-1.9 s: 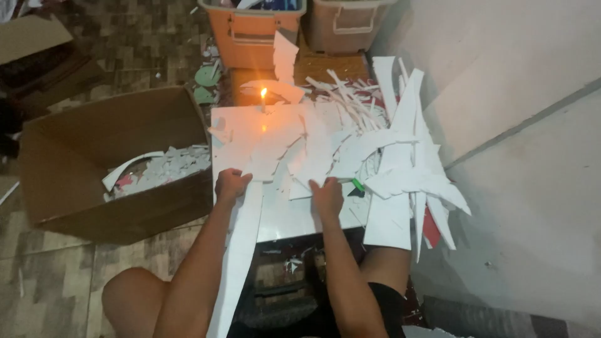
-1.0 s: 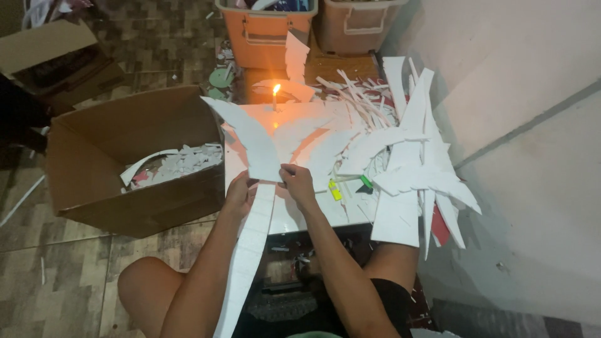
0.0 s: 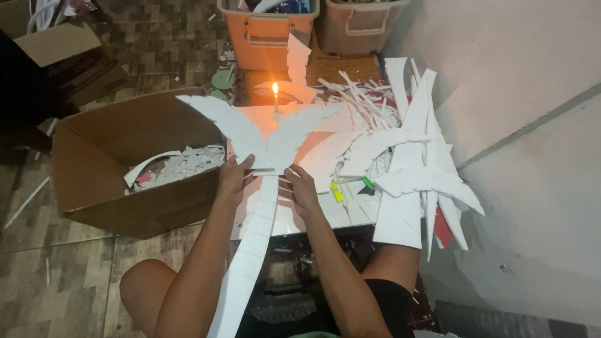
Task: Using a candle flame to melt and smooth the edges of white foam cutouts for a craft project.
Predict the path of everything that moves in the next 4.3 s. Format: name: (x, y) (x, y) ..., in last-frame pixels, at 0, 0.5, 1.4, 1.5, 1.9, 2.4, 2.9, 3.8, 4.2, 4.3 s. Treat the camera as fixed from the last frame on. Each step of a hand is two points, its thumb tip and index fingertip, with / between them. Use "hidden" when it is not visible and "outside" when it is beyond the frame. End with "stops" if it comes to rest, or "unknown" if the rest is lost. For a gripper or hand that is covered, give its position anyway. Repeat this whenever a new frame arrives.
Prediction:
white foam palm leaf: (236, 128) (237, 129) (244, 126) (244, 126) (244, 127) (246, 125) (247, 125) (246, 125) (250, 124) (252, 124)
left hand: (253, 154)/(235, 156) (251, 160)/(245, 157) (258, 160)/(247, 158) (259, 160)/(248, 158) (258, 161)/(249, 160) (259, 161)/(250, 159) (267, 167)/(263, 169) (267, 167)/(260, 168) (261, 162)/(246, 154) (261, 163)/(246, 154)

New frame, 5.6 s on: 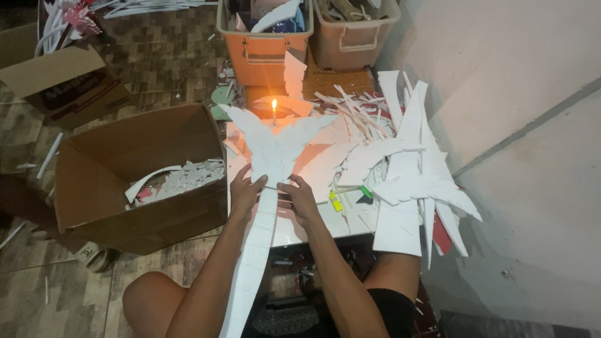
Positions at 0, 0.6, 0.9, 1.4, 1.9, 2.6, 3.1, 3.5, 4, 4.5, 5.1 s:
left hand: (265, 176)/(247, 168) (265, 177)/(253, 164) (264, 178)/(253, 168) (266, 177)/(255, 166) (263, 178)/(255, 172) (259, 178)/(254, 175) (269, 185)/(261, 182) stops

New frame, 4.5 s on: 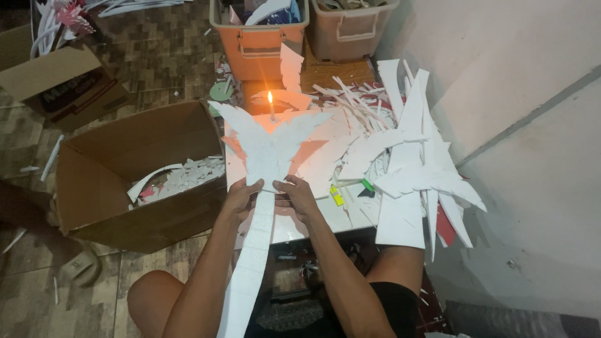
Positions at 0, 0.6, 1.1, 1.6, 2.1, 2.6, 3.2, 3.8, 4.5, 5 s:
white foam palm leaf: (251, 137) (250, 137) (249, 139) (250, 140) (251, 141) (255, 151) (257, 160) stops
white foam palm leaf: (292, 134) (292, 134) (291, 135) (292, 136) (293, 137) (293, 148) (294, 157) stops
left hand: (263, 181)/(262, 179) (263, 181)/(261, 180) (261, 182)/(257, 180) (262, 182)/(259, 180) (266, 183)/(262, 183) (269, 189)/(264, 192) stops
right hand: (275, 183)/(281, 179) (275, 183)/(281, 179) (274, 183)/(280, 180) (275, 183)/(281, 181) (276, 185)/(283, 182) (315, 186)/(316, 181) (351, 189)/(348, 186) (342, 183)/(343, 181) (378, 183)/(376, 181) (390, 201)/(383, 192)

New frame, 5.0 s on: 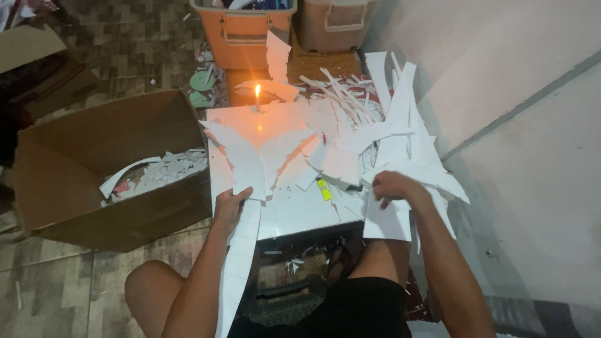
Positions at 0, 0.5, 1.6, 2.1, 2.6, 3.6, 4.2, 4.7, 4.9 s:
white foam palm leaf: (332, 161) (332, 161) (332, 161) (332, 161) (332, 161) (332, 161) (285, 174) (301, 166) (340, 145)
right hand: (378, 197)/(371, 189) (346, 206)/(341, 191) (353, 208)/(342, 191) (331, 216)/(331, 204) (331, 210)/(328, 204) (355, 205)/(338, 191) (286, 158)/(305, 157) (302, 152)/(310, 156) (346, 138)/(354, 143)

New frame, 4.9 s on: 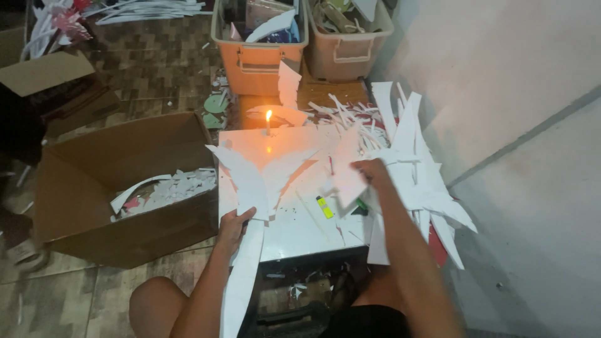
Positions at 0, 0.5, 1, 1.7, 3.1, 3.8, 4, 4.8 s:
white foam palm leaf: (347, 173) (361, 174) (364, 166) stops
right hand: (352, 165)/(360, 170) (352, 146)/(352, 146) (323, 129)/(321, 130) (336, 105)/(346, 103) (293, 131)/(294, 134) (292, 133)/(293, 136) stops

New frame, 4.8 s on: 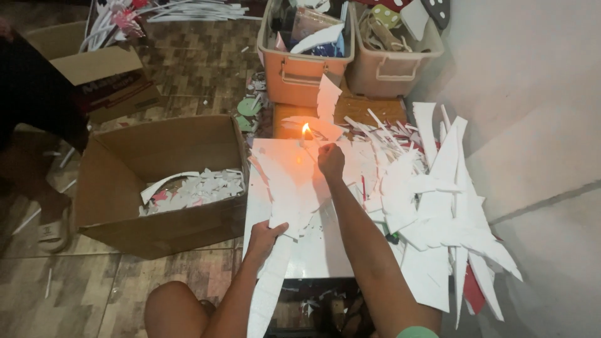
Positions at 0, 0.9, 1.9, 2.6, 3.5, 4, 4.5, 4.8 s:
long white foam trunk strip: (269, 284) (269, 281) (264, 300) (265, 299) (265, 296) (267, 301) stops
white foam palm leaf: (310, 196) (309, 195) (319, 192) (324, 193) (322, 194) (323, 200) stops
thin translucent glue stick: (314, 141) (312, 142) (315, 199) (315, 205) (305, 202) (312, 231) (299, 237) (297, 238)
right hand: (321, 148)/(324, 150) (322, 152)/(321, 156) (303, 219)/(312, 221) (295, 223)/(315, 221) (297, 221)/(311, 220) (326, 239)/(327, 252) (310, 232)/(315, 245) (311, 231)/(317, 244)

